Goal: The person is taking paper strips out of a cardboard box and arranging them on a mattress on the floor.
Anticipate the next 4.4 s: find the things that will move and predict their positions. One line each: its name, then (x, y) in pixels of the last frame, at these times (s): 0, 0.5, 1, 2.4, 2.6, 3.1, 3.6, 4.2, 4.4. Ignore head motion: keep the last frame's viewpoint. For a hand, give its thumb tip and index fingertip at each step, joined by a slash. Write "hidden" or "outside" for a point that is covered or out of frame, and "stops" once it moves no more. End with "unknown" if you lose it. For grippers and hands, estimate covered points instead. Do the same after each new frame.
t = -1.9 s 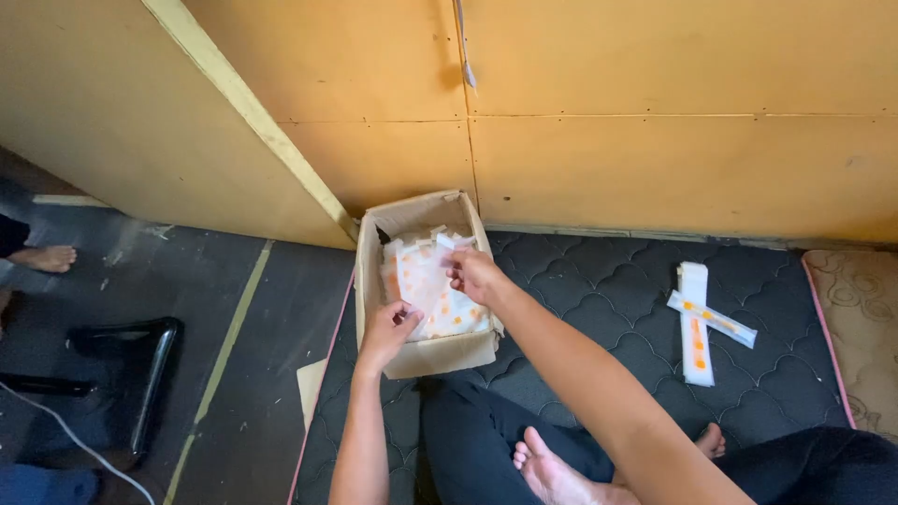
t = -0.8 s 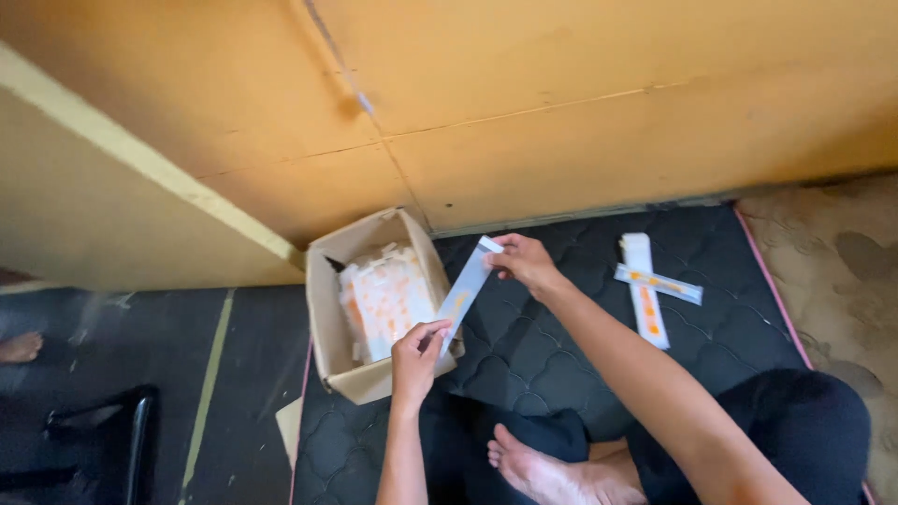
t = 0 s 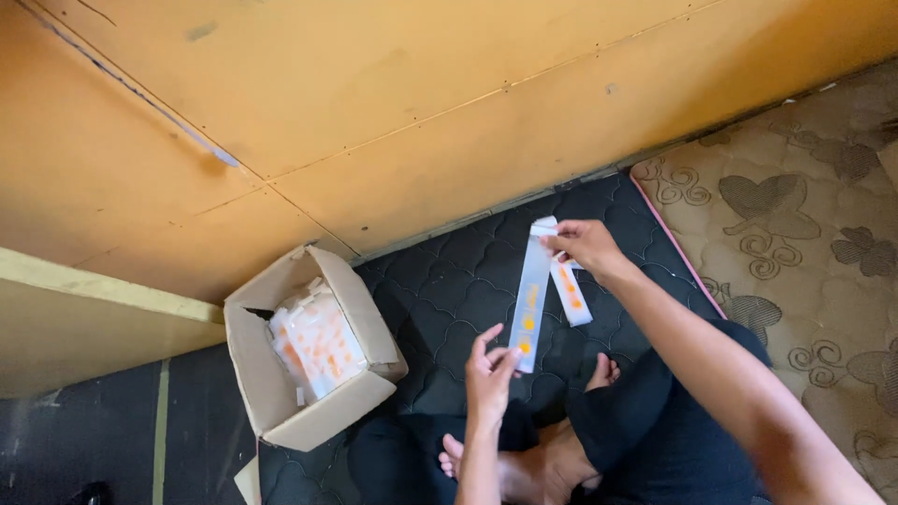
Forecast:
translucent strip with orange print: (532, 296) (523, 300) (520, 301) (509, 286) (515, 292) (523, 295) stops
left hand: (520, 352)/(503, 326) (541, 363)/(542, 350) (536, 364)/(535, 351) (462, 317)/(461, 312) (458, 305)/(458, 301) (459, 305)/(459, 302) (455, 306)/(454, 302) (462, 319)/(464, 316) (484, 346)/(486, 346)
right hand: (543, 239)/(543, 241) (502, 237)/(505, 241) (498, 240)/(503, 243) (567, 246)/(564, 250) (586, 269)/(581, 271) (592, 284)/(592, 284) (587, 282)/(587, 283) (584, 266)/(584, 267) (561, 243)/(564, 243)

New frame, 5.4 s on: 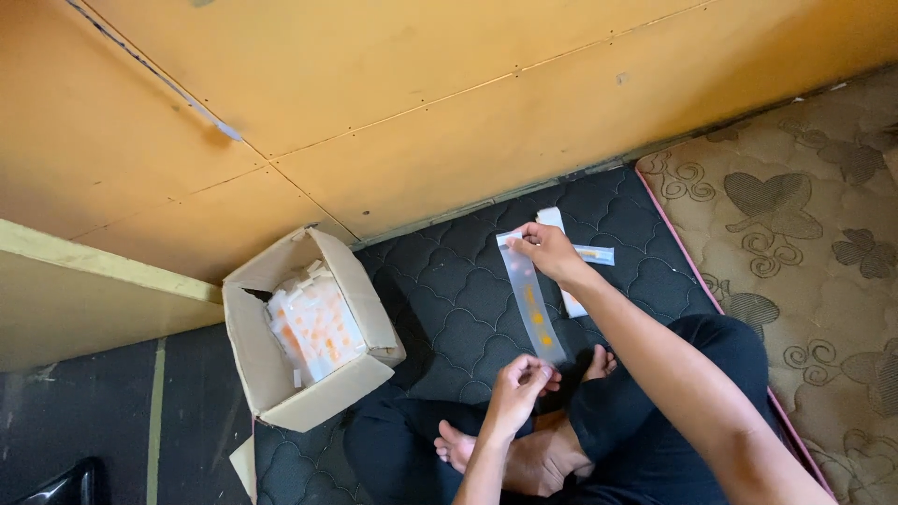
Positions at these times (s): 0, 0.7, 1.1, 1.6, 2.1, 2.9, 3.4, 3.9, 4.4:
translucent strip with orange print: (530, 297) (520, 304) (504, 284) (508, 282) (505, 287) (507, 290) (503, 291) (505, 294) (513, 297)
left hand: (549, 370)/(554, 371) (483, 270)/(485, 264) (460, 268)/(459, 264) (450, 301)/(448, 298) (445, 309)/(444, 304) (442, 311)/(433, 306) (443, 317)/(455, 301) (452, 318)/(454, 303) (453, 310)/(454, 310)
right hand: (509, 240)/(510, 244) (492, 270)/(492, 251) (508, 291)/(509, 293) (553, 269)/(554, 267) (570, 269)/(567, 266) (576, 277)/(575, 256) (577, 283)/(565, 272) (572, 286)/(567, 273) (578, 285)/(574, 276)

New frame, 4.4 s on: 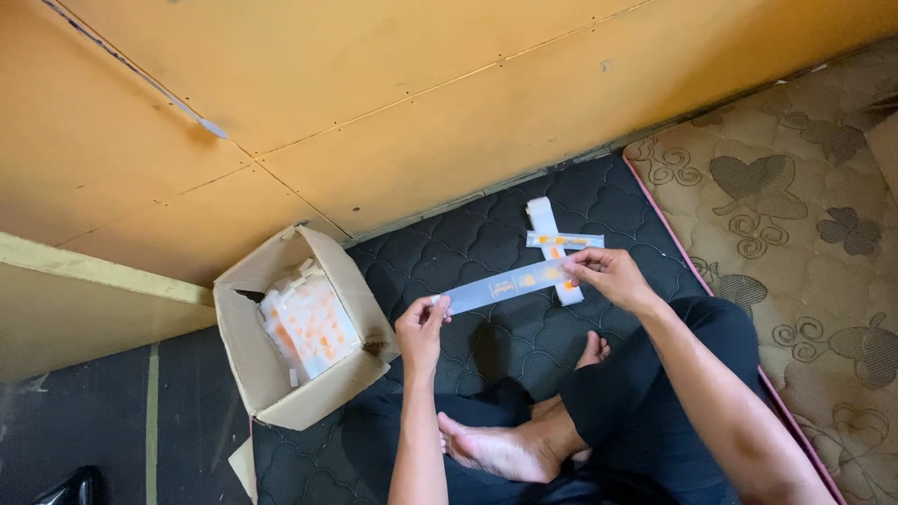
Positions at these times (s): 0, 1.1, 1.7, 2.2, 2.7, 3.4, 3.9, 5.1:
translucent strip with orange print: (505, 286) (506, 286) (517, 301) (510, 327) (527, 324) (525, 299) (506, 292) (505, 295)
left hand: (446, 301)/(447, 301) (446, 308)/(446, 304) (526, 363)/(525, 367) (512, 345)/(510, 348) (526, 353)/(525, 350) (535, 368)/(538, 361) (473, 244)/(472, 238) (479, 240)/(475, 231)
right hand: (569, 271)/(564, 263) (568, 266)/(568, 233) (495, 229)/(499, 212) (515, 275)/(514, 286) (505, 312)/(503, 323) (500, 260)/(494, 268) (536, 351)/(510, 342) (527, 364)/(517, 353)

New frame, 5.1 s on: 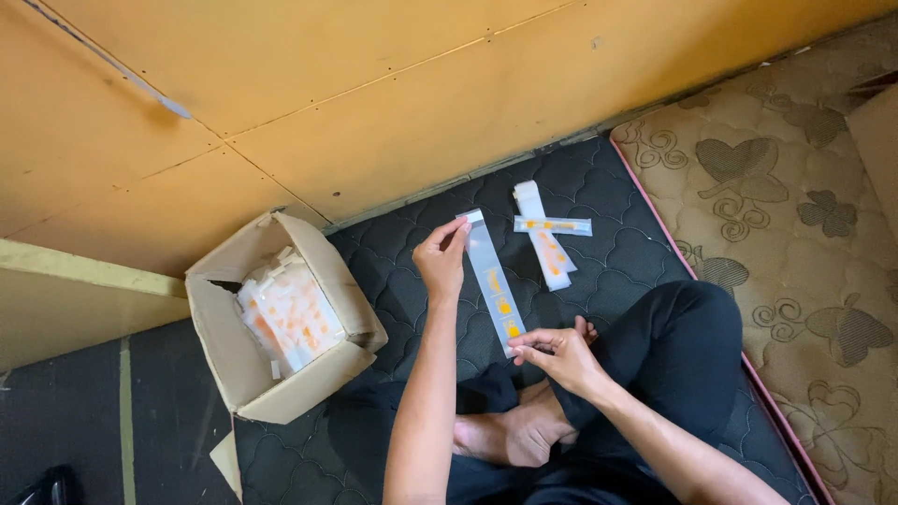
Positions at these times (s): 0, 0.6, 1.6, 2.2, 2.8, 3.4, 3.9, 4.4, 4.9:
translucent strip with orange print: (494, 283) (503, 266) (529, 247) (523, 239) (544, 249) (543, 236) stops
left hand: (467, 227)/(463, 219) (497, 250)/(495, 241) (530, 257)/(511, 230) (527, 248)/(505, 221) (543, 255)/(524, 228) (562, 245)/(520, 240) (563, 256)/(529, 241) (563, 258)/(530, 241) (551, 255)/(514, 240)
right hand: (517, 353)/(507, 342) (514, 293)/(511, 282) (554, 233)/(550, 218) (562, 231)/(553, 215) (564, 232)/(558, 220) (561, 237)/(555, 219) (551, 243)/(546, 227) (553, 243)/(550, 225) (556, 244)/(552, 216)

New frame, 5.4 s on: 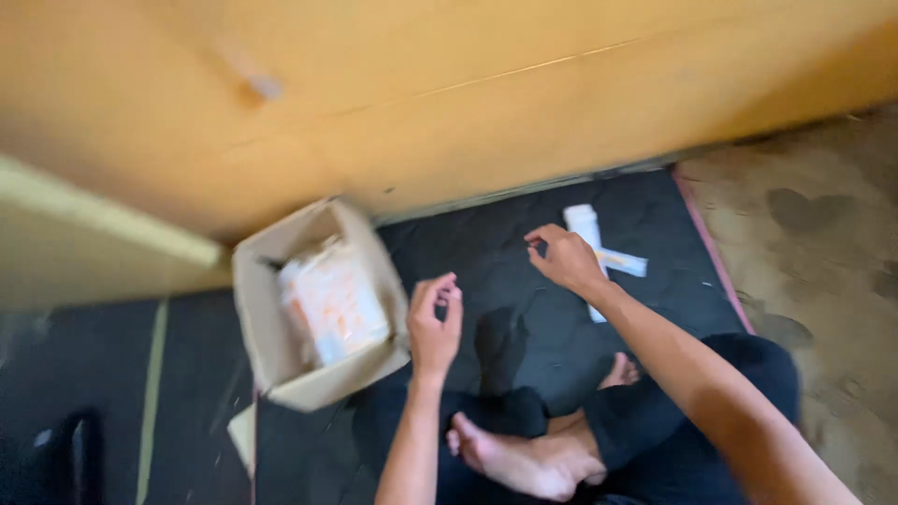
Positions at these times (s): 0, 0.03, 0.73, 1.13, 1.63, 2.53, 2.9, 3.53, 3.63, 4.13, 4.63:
translucent strip with orange print: hidden hidden hidden hidden hidden (325, 314) (355, 315) (407, 353) (406, 362) (398, 366) (430, 375)
left hand: (454, 292)/(453, 278) (437, 293)/(435, 279) (326, 284)/(327, 279) (328, 300)/(315, 290) (315, 300)/(327, 300) (318, 322)/(285, 304) (355, 332)/(347, 325) (413, 380)/(417, 367) (407, 384)/(411, 369) (405, 383)/(406, 371) (430, 369)/(421, 345)
right hand: (530, 255)/(528, 242) (517, 255)/(513, 242) (343, 293)/(340, 290) (356, 310)/(359, 300) (319, 294)/(336, 295) (321, 281)/(325, 282) (330, 278)/(335, 278) (347, 282)/(350, 285) (344, 293)/(351, 298) (326, 285)/(338, 257) (401, 343)/(422, 359)

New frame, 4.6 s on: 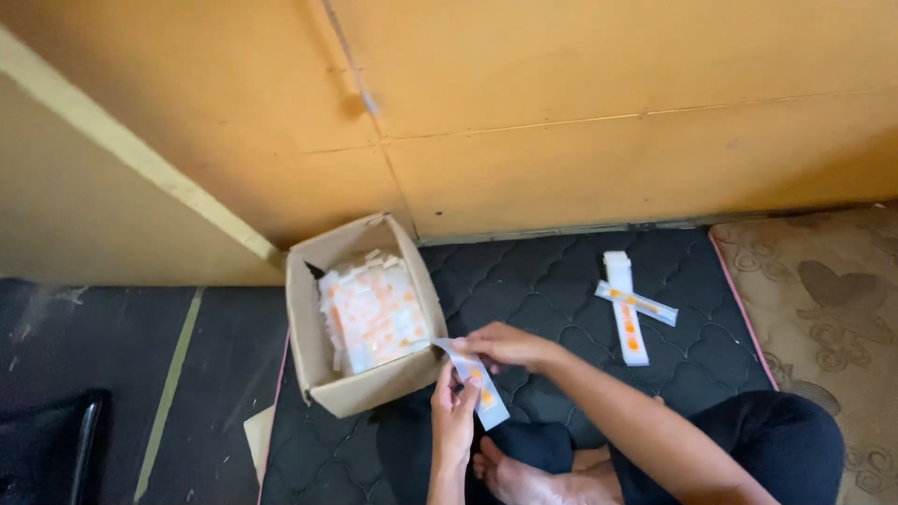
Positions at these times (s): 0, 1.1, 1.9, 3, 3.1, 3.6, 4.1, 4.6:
translucent strip with orange print: (474, 382) (614, 314) (604, 314) (614, 305) (611, 306) (594, 308) (600, 329) (605, 297)
left hand: (474, 376)/(465, 353) (627, 385)/(624, 389) (622, 388)/(619, 390) (554, 300)/(556, 298) (550, 303)/(551, 301) (529, 294)/(531, 291) (593, 281)/(598, 279) (607, 267)/(608, 272)
right hand: (452, 345)/(468, 365) (603, 254)/(603, 263) (585, 255)/(587, 263) (678, 314)/(677, 318) (676, 312)/(674, 316) (655, 322)/(662, 324) (602, 298)/(595, 293) (601, 282)/(597, 286)

